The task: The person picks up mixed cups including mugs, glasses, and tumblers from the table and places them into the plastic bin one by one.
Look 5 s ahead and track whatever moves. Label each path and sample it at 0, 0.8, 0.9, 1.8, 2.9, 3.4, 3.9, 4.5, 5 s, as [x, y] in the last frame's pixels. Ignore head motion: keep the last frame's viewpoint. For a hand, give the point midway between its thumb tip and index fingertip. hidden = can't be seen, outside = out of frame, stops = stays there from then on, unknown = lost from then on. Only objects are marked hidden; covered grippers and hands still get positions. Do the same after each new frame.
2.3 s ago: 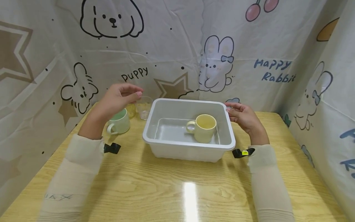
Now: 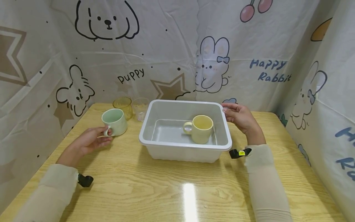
light green mug: [115, 122] [113, 124] [113, 125] [114, 117] [123, 105] [131, 103] [142, 102] [162, 103] [173, 107]
left hand: [113, 129] [106, 128] [106, 128] [104, 120] [111, 108] [118, 106] [128, 103] [145, 103] [155, 106]

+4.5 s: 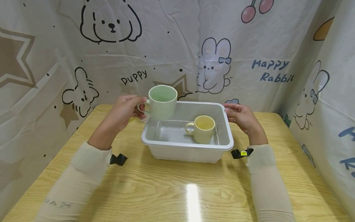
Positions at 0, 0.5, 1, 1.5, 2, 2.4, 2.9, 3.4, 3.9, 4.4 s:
light green mug: [163, 102] [173, 107] [184, 112] [193, 119] [199, 127] [202, 130] [205, 134] [205, 137] [204, 138] [200, 138]
left hand: [147, 104] [157, 107] [169, 111] [177, 116] [182, 122] [184, 125] [188, 131] [190, 135] [189, 135] [184, 134]

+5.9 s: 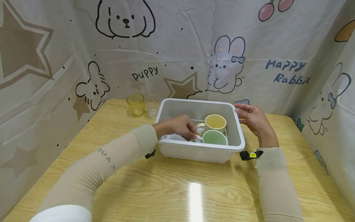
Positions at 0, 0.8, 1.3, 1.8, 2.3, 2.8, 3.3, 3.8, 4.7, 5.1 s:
left hand: [195, 137] [196, 139] [194, 131] [181, 113] [156, 96] [158, 98] [160, 99] [160, 100] [164, 100] [165, 98]

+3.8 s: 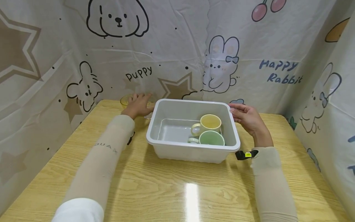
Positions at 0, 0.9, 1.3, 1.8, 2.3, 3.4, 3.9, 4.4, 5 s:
clear glass tumbler: [148, 108] [148, 107] [149, 106] [149, 102] [147, 99] [146, 90] [151, 87] [162, 92] [174, 106]
left hand: [155, 100] [159, 100] [160, 99] [158, 97] [155, 93] [152, 84] [158, 81] [169, 88] [181, 103]

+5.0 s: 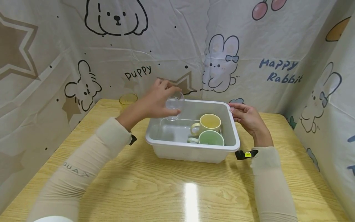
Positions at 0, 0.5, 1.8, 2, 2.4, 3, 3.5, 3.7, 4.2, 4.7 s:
clear glass tumbler: [173, 106] [177, 117] [178, 125] stops
left hand: [181, 102] [184, 113] [185, 122] [184, 123] [184, 123] [185, 122] [180, 115] [177, 110] [162, 95] [144, 90]

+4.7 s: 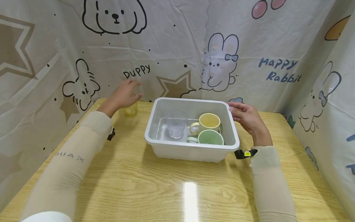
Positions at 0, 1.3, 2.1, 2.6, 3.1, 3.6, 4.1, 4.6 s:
yellow glass tumbler: [130, 110] [131, 105] [131, 104] [131, 100] [133, 95] [141, 92] [154, 96] [168, 108]
left hand: [143, 90] [137, 98] [139, 100] [140, 94] [143, 91] [150, 89] [161, 92] [174, 106]

